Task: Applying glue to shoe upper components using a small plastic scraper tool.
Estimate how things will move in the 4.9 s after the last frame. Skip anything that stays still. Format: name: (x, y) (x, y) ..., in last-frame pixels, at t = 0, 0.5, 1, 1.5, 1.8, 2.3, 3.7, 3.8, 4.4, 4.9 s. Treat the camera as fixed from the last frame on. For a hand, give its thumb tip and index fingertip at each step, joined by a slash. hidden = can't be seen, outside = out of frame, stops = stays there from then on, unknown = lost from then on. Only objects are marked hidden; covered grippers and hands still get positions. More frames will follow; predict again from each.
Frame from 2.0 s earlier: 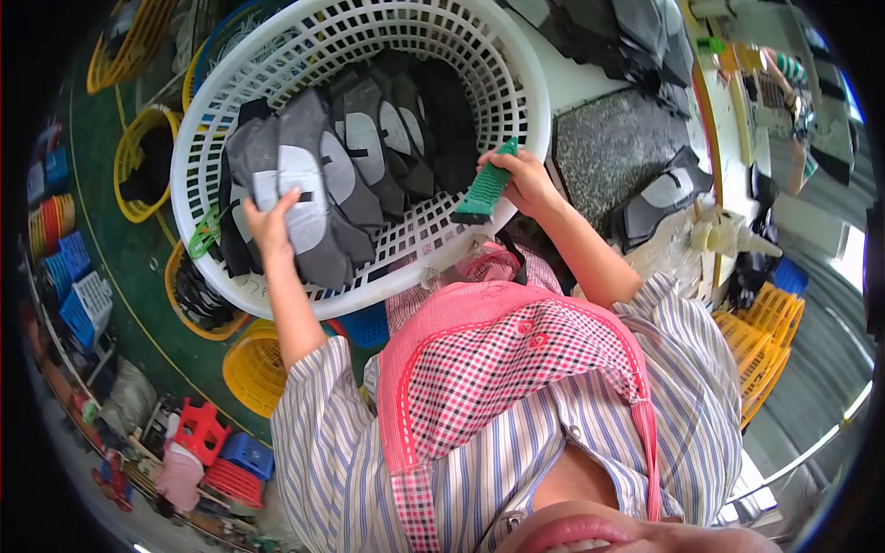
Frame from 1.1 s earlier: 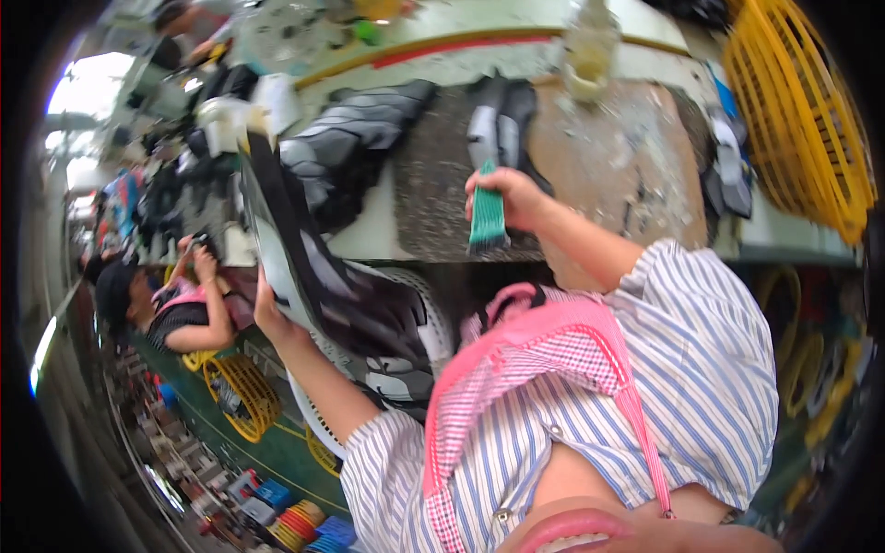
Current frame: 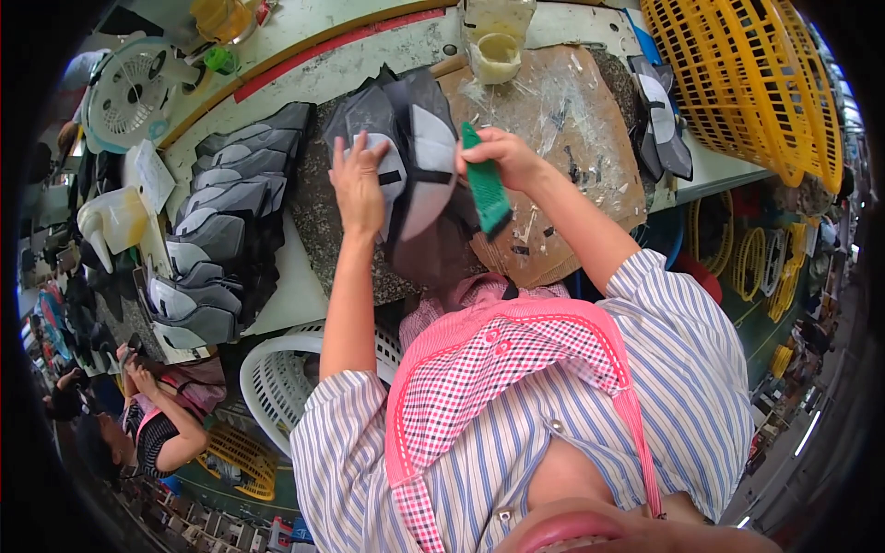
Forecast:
green plastic glue brush: (484, 180) (523, 54) (524, 61) (505, 76) (477, 85) (403, 122) (490, 85) (437, 117) (427, 195) (396, 154)
grey shoe upper with white patch: hidden (326, 159) (257, 193) (347, 190) (361, 174) (379, 180) (363, 176) (374, 175) stops
left hand: (370, 153)/(386, 142) (353, 192)/(331, 176) (255, 224)/(246, 208) (341, 208)/(334, 188) (351, 203)/(348, 182) (379, 197)/(373, 180) (351, 195)/(349, 180) (362, 184)/(361, 172) (363, 190)/(364, 182) (362, 188)/(365, 183)
right hand: (469, 155)/(463, 167) (536, 44)/(529, 43) (545, 54)/(540, 47) (538, 59)/(524, 55) (509, 65)/(494, 64) (416, 111)/(407, 107) (514, 62)/(503, 60) (457, 90)/(448, 88) (434, 188)/(426, 189) (408, 150)/(402, 147)

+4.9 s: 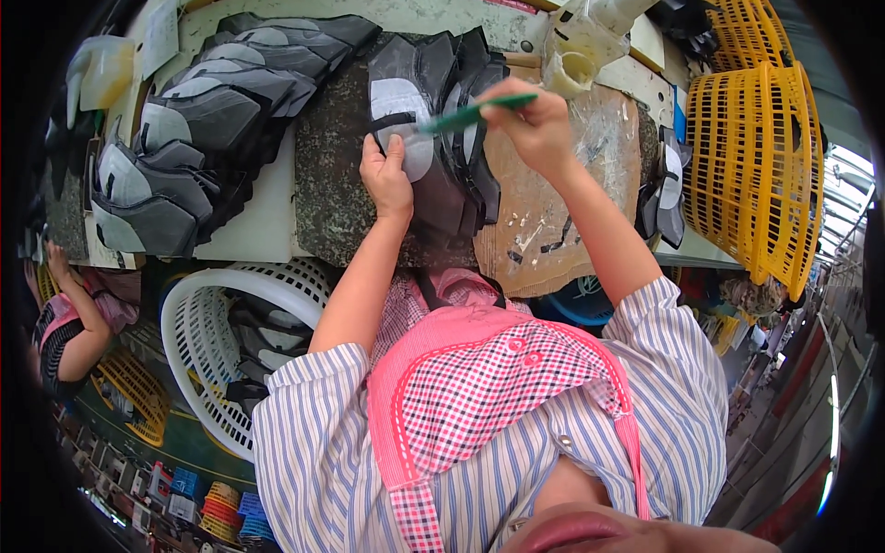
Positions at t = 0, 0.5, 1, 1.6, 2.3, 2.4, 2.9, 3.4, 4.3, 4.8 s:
green plastic glue brush: (472, 115) (470, 154) (508, 163) (455, 72) (527, 149) (542, 129) (597, 79) (595, 102) (625, 170) (594, 154)
grey shoe upper with white patch: (405, 130) (398, 123) (401, 126) (420, 128) (92, 190) (125, 188) (134, 196) stops
grey shoe upper with white patch: hidden hidden hidden hidden (399, 139) (399, 139) (397, 126) (437, 127) (339, 96) (355, 141)
left hand: (395, 135)/(396, 131) (389, 131)/(386, 129) (392, 132)/(385, 131) (421, 163)/(416, 134) (90, 212)/(85, 204) (124, 205)/(114, 209) (366, 143)/(363, 130) (420, 127)/(375, 82) (347, 71)/(338, 86) (323, 97)/(323, 93)
right hand: (485, 117)/(483, 111) (484, 156)/(482, 153) (518, 155)/(518, 155) (453, 62)/(457, 51) (547, 133)/(549, 130) (565, 118)/(559, 114) (604, 77)/(604, 75) (616, 99)/(609, 96) (635, 167)/(625, 169) (622, 158)/(607, 149)

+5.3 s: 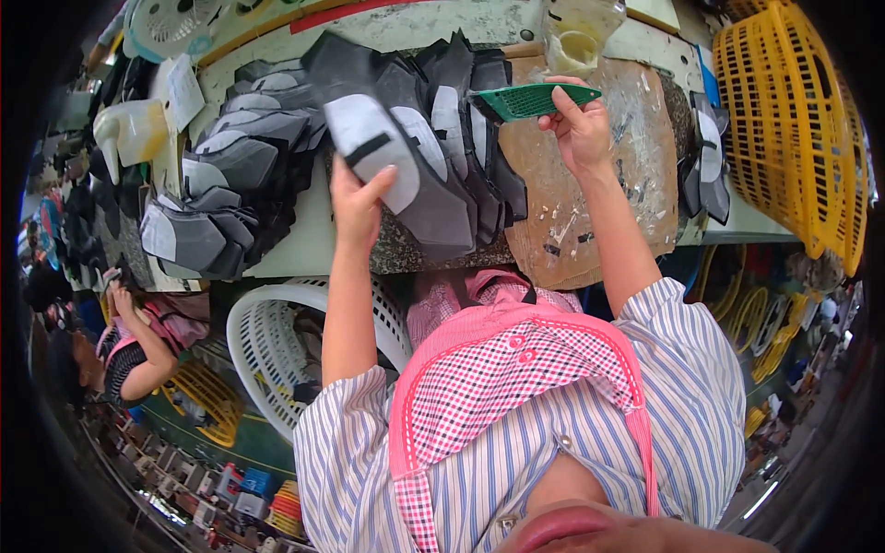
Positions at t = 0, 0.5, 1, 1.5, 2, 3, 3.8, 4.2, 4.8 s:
green plastic glue brush: (532, 100) (411, 82) (456, 43) (627, 62) (414, 94) (434, 161) (403, 129) (450, 169) (572, 70)
grey shoe upper with white patch: (378, 149) (407, 159) (401, 159) (347, 137) (391, 155) (393, 158) (407, 153) (398, 153) (167, 242)
left hand: (397, 168)/(373, 139) (414, 179)/(388, 159) (401, 180)/(385, 159) (337, 169)/(327, 142) (382, 163)/(382, 152) (386, 167)/(386, 158) (416, 180)/(406, 157) (400, 178)/(397, 162) (157, 256)/(140, 270)
right hand: (563, 91)/(550, 84) (423, 69)/(419, 65) (463, 41)/(468, 37) (641, 56)/(643, 67) (425, 96)/(424, 95) (454, 172)/(453, 164) (401, 123)/(408, 110) (453, 167)/(462, 154) (591, 60)/(582, 51)

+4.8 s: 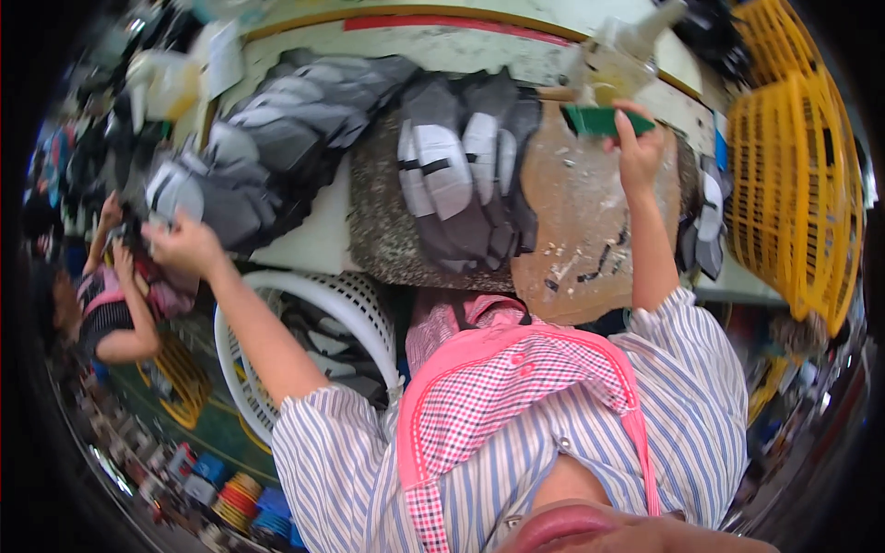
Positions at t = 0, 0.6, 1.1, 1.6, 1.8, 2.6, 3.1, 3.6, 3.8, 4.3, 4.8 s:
green plastic glue brush: (604, 122) (646, 133) (467, 123) (456, 110) (539, 65) (470, 147) (446, 145) (462, 214) (463, 173) (439, 139) (457, 105)
grey shoe upper with white patch: (444, 170) (448, 162) (451, 171) (437, 169) (424, 149) (419, 161) (422, 163) (427, 161) (424, 161) (428, 162) (431, 158)
left hand: (174, 207)/(153, 216) (450, 170)/(414, 153) (456, 211)/(432, 201) (434, 197)/(433, 179) (411, 175)/(408, 153) (407, 190)/(407, 177) (409, 190)/(410, 176) (415, 193)/(417, 177) (411, 186)/(412, 172) (416, 186)/(414, 174) (418, 184)/(416, 171)
right hand: (622, 115)/(616, 106) (658, 123)/(653, 121) (472, 115)/(464, 112) (460, 104)/(457, 97) (550, 54)/(550, 51) (486, 141)/(477, 133) (462, 148)/(448, 141) (477, 207)/(463, 205) (470, 167)/(459, 162) (453, 140)/(444, 135) (471, 111)/(468, 106)

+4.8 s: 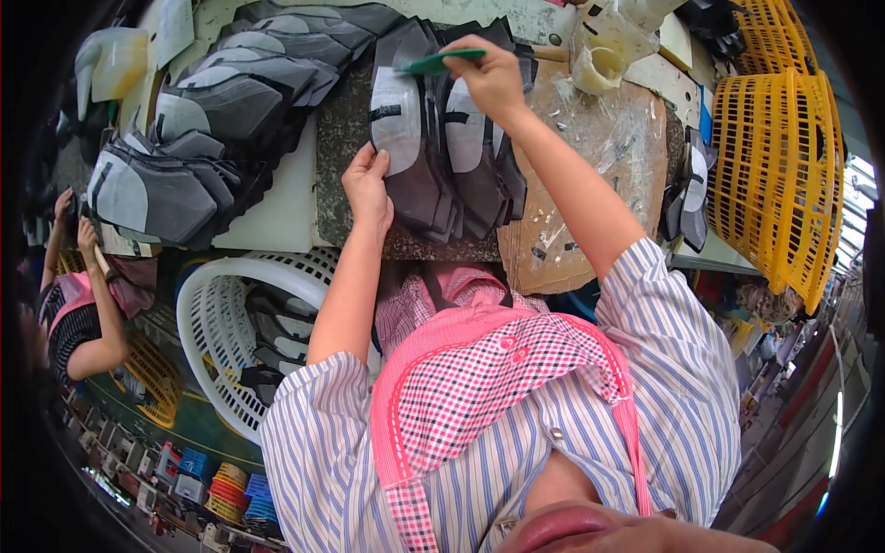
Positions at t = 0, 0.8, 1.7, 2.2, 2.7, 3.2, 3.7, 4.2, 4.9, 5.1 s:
green plastic glue brush: (436, 62) (525, 73) (618, 63) (631, 99) (584, 88) (569, 81) (584, 109) (504, 116) (613, 66) (635, 80)
grey shoe upper with white patch: (400, 122) (151, 75) (166, 149) stops
grey shoe upper with white patch: (393, 126) (393, 126) (393, 126) (374, 107) (397, 127) stops
grey shoe upper with white patch: (467, 127) (467, 127) (467, 127) (467, 127) (467, 127) (467, 127) (486, 121) (467, 129) (462, 128) (479, 127)
left hand: (386, 152)/(382, 137) (146, 121)/(120, 111) (288, 116)/(271, 96) (386, 129)/(358, 116) (410, 143)/(368, 119) (468, 173)/(437, 148) (478, 153)/(453, 133) (455, 156)/(429, 125) (454, 157)/(429, 128) (467, 143)/(464, 132)
right hand: (452, 68)/(448, 63) (548, 67)/(544, 65) (628, 62)/(629, 62) (646, 93)/(644, 102) (607, 85)/(603, 83) (600, 75)/(594, 74) (613, 107)/(606, 106) (516, 109)/(515, 106) (610, 70)/(612, 71) (651, 80)/(647, 81)

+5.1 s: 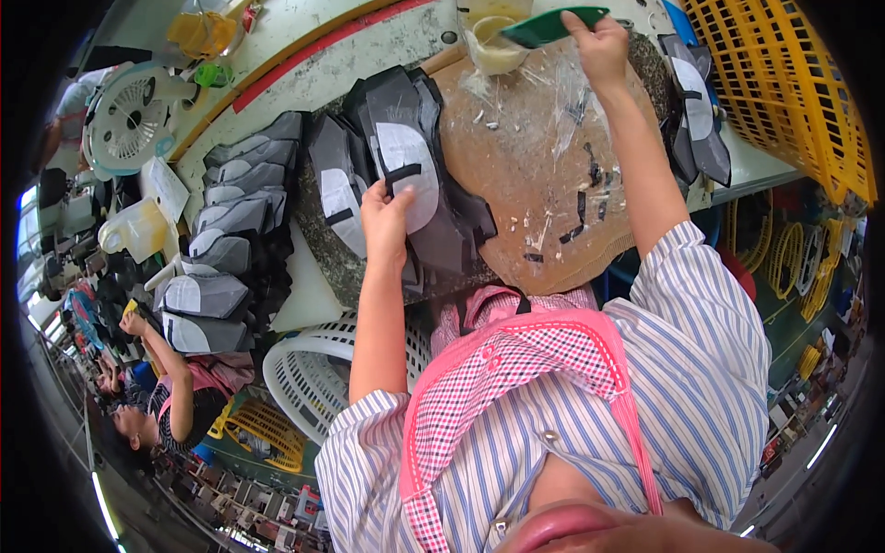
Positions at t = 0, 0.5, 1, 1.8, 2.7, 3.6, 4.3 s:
green plastic glue brush: (550, 26) (467, 131) (430, 145) (391, 163) (492, 218) (561, 46) (417, 153)
grey shoe upper with white patch: (409, 173) (391, 188) (401, 175) (396, 186) (398, 189) (175, 358) (201, 335)
left hand: (412, 189)/(408, 178) (386, 198)/(381, 190) (397, 195)/(383, 188) (416, 211)/(408, 193) (408, 211)/(409, 194) (175, 369)/(163, 370) (429, 214)/(400, 197)
right hand: (564, 16)/(567, 18) (481, 120)/(476, 125) (452, 157)/(444, 156) (393, 165)/(393, 155) (486, 225)/(501, 209) (577, 32)/(567, 30) (425, 147)/(415, 145)

